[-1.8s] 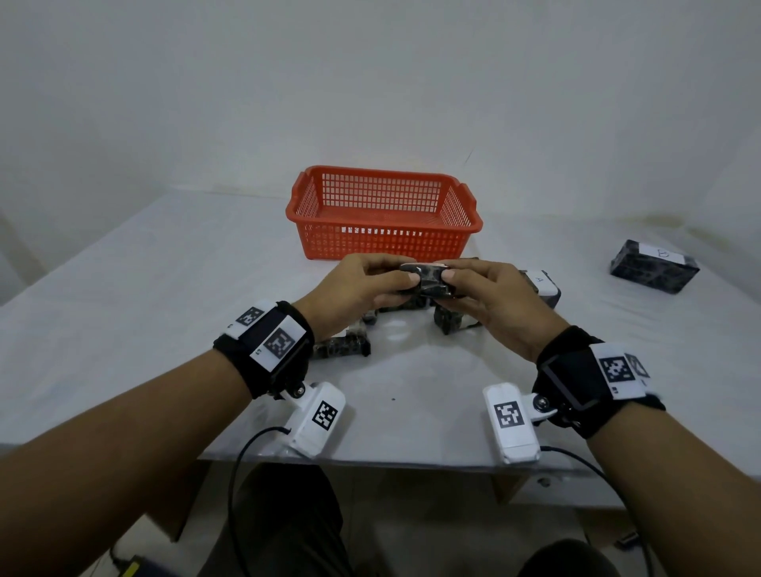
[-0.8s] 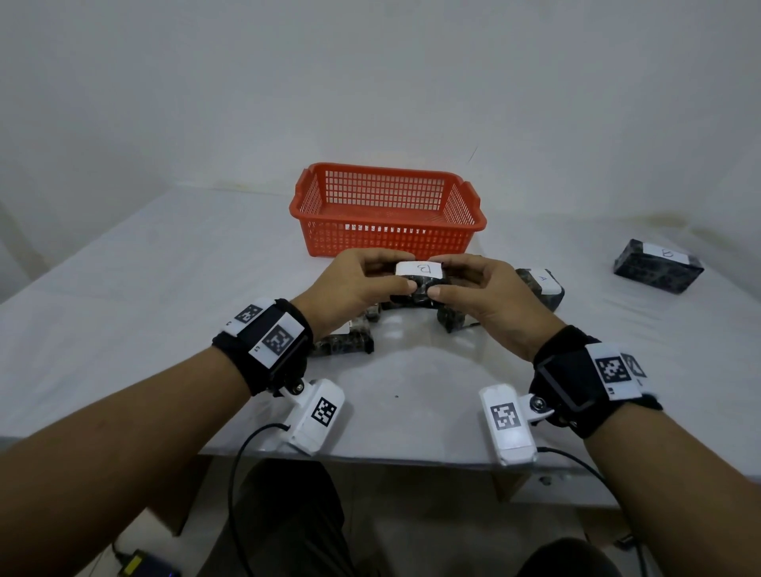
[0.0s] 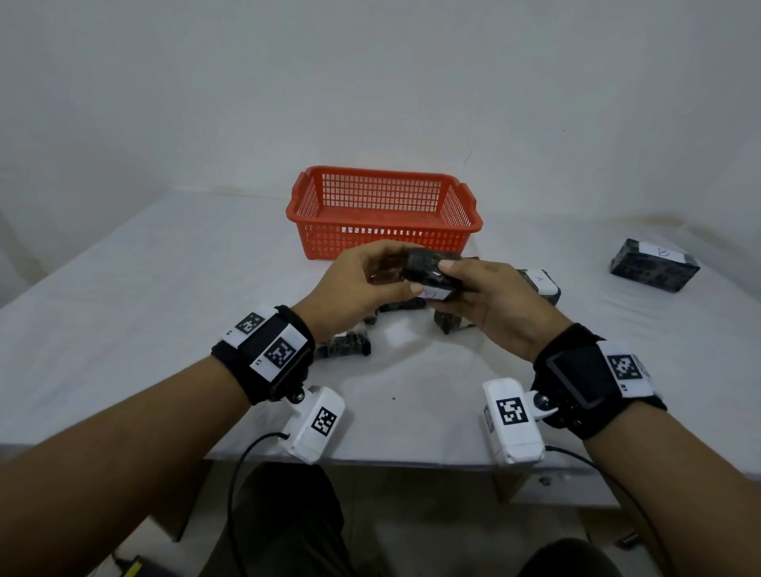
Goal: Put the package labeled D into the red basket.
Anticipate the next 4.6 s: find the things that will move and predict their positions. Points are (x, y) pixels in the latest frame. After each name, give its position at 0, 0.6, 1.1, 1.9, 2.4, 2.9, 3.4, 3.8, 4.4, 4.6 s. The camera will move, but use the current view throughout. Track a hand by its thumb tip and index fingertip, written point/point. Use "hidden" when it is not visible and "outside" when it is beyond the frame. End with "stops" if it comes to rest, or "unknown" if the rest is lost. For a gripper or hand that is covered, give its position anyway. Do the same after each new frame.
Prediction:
small black package with white label: (432, 274) (423, 279) (425, 275) (425, 238) (392, 172) (363, 165) (349, 201) (348, 204) (348, 203) (337, 204)
left hand: (417, 285)/(419, 254) (409, 259)/(419, 268) (414, 258)/(420, 266) (414, 240)/(405, 238) (389, 154)/(379, 166) (357, 158)/(354, 166) (339, 190)/(338, 194) (336, 195)/(333, 197) (332, 192)/(328, 193) (341, 164)/(338, 162)
right hand: (444, 264)/(428, 270) (436, 275)/(422, 267) (442, 251)/(424, 261) (437, 238)/(441, 231) (396, 162)/(402, 172) (368, 161)/(373, 170) (356, 195)/(360, 199) (350, 200)/(354, 201) (348, 200)/(352, 203) (358, 170)/(362, 179)

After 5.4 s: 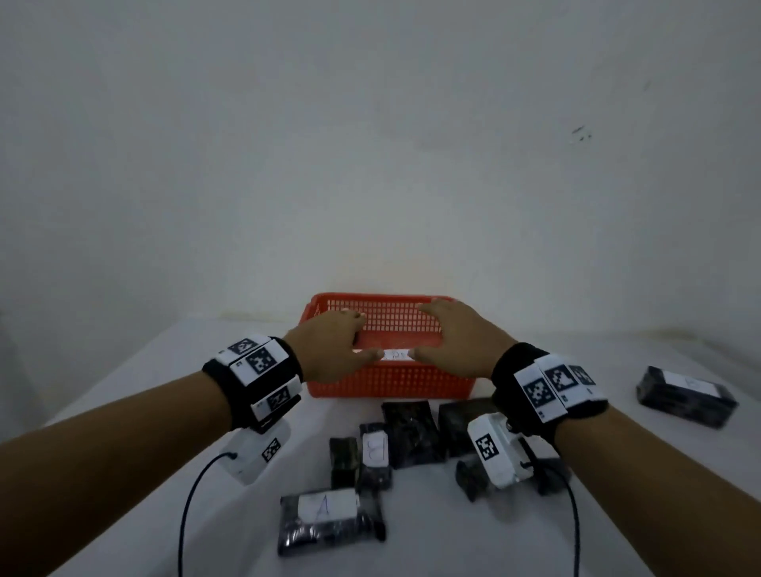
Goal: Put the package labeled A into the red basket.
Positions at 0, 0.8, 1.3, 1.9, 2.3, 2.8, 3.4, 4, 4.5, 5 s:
wide dark package with bold A label: (465, 422) (456, 433) (485, 423) (483, 388) (472, 390) (470, 398) (476, 405) (470, 406) (475, 413) (474, 412)
small camouflage package with white label: (474, 478) (474, 478) (474, 478) (477, 435) (473, 439) (477, 499) stops
left hand: (387, 349)/(365, 331) (432, 460)/(414, 441) (461, 444)/(452, 422) (464, 392)/(451, 361) (460, 396)/(447, 384) (461, 396)/(448, 394) (462, 397)/(457, 400) (458, 405)/(455, 408) (455, 405)/(451, 406) (455, 440)/(447, 385)
right hand: (405, 351)/(418, 307) (465, 458)/(457, 439) (498, 433)/(488, 407) (491, 403)/(493, 375) (478, 415)/(478, 366) (472, 401)/(468, 380) (477, 398)/(475, 389) (478, 417)/(473, 394) (475, 409)/(473, 393) (480, 402)/(472, 406)

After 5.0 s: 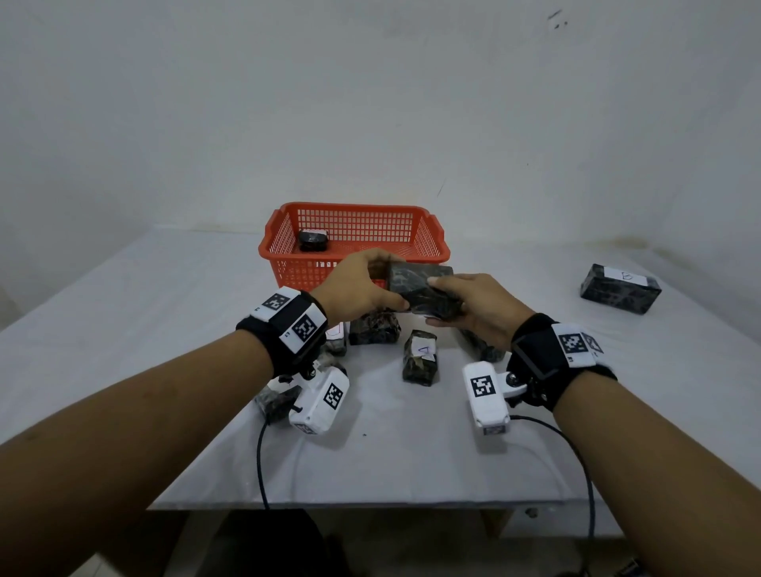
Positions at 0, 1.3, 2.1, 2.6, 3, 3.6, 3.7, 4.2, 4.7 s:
left hand: (403, 310)/(401, 268) (407, 306)/(408, 297) (402, 300)/(404, 271) (407, 284)/(405, 287) (404, 289)/(402, 278) (408, 308)/(403, 271) (404, 312)/(402, 271) (408, 291)/(402, 289) (401, 289)/(401, 283)
right hand: (428, 280)/(424, 287) (421, 302)/(423, 283) (440, 274)/(432, 284) (431, 279)/(429, 284) (430, 293)/(429, 282) (430, 296)/(439, 270) (428, 298)/(436, 271) (429, 294)/(433, 278) (427, 303)/(427, 292)

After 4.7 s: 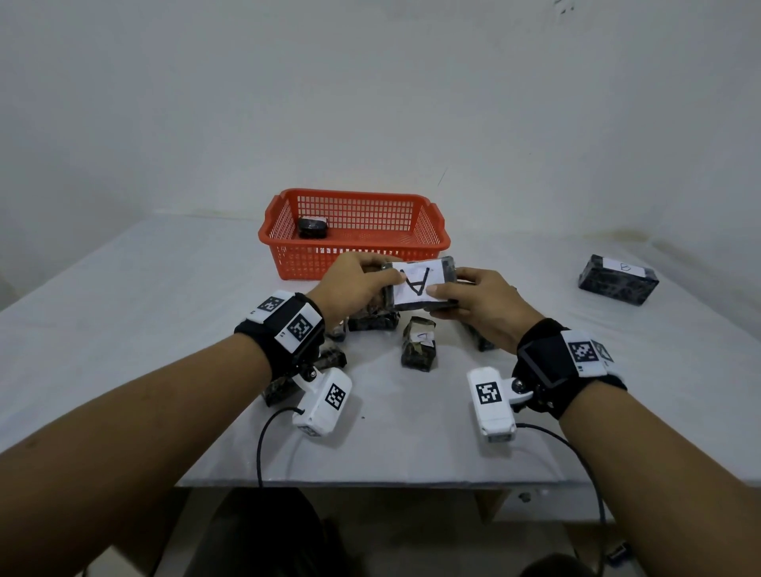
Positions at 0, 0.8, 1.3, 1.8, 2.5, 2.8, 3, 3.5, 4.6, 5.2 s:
left hand: (401, 276)/(402, 270) (406, 287)/(408, 274) (405, 296)/(404, 260) (419, 304)/(416, 265) (419, 285)/(419, 273) (415, 286)/(417, 273) (420, 290)/(418, 273) (423, 276)/(412, 261) (407, 271)/(412, 272) (417, 295)/(407, 265)
right hand: (427, 289)/(427, 279) (428, 296)/(430, 276) (449, 256)/(438, 249) (435, 268)/(421, 277) (430, 284)/(421, 280) (428, 288)/(422, 277) (428, 300)/(426, 277) (428, 292)/(431, 274) (424, 282)/(419, 270) (430, 288)/(431, 263)

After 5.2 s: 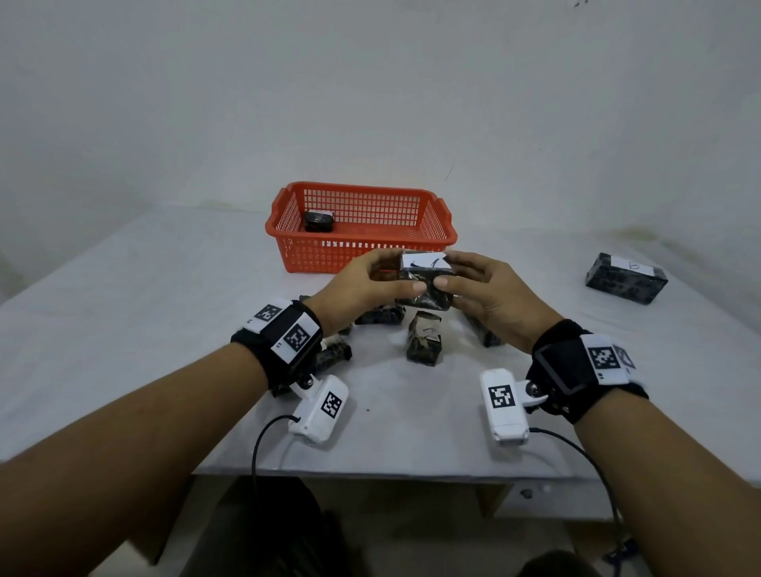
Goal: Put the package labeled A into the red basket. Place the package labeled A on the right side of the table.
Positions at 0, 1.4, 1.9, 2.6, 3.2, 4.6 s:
wide dark package with bold A label: (426, 280) (376, 203) (366, 160) (357, 200) (358, 203) (359, 217)
left hand: (423, 289)/(413, 258) (367, 201)/(369, 210) (358, 171)/(354, 177) (351, 205)/(342, 209) (353, 211)/(338, 207) (379, 219)/(374, 195)
right hand: (436, 282)/(438, 257) (393, 205)/(396, 212) (376, 169)/(386, 180) (367, 211)/(375, 218) (365, 214)/(379, 222) (402, 211)/(425, 170)

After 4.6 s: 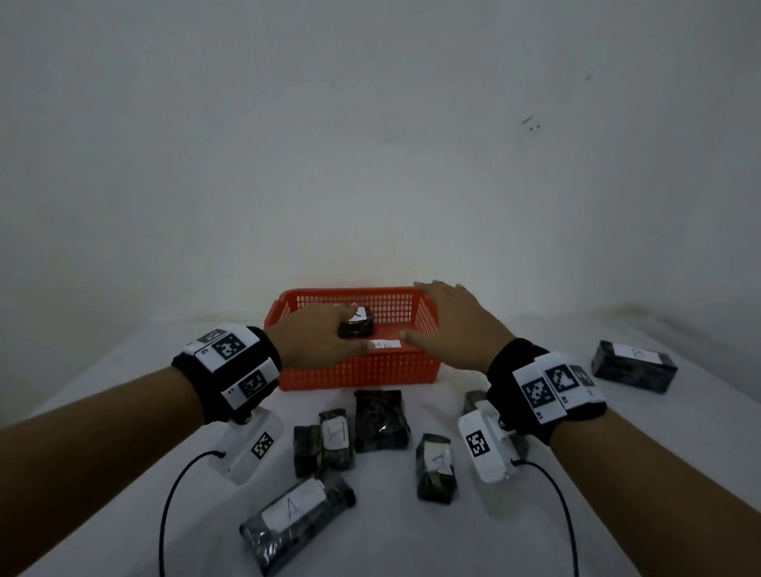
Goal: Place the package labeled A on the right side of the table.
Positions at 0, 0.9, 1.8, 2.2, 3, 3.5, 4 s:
long narrow dark package labeled A: (505, 431) (488, 416) (502, 394) (485, 383) (465, 378) (467, 378) (473, 386)
left hand: (375, 341)/(368, 312) (479, 422)/(459, 404) (503, 403)/(480, 382) (478, 398)/(462, 381) (443, 392)/(444, 378) (441, 388)/(443, 381) (456, 404)/(454, 388)
right hand: (398, 331)/(416, 284) (488, 449)/(502, 421) (541, 409)/(529, 388) (515, 398)/(513, 387) (482, 407)/(482, 387) (482, 390)/(479, 383) (474, 404)/(480, 390)

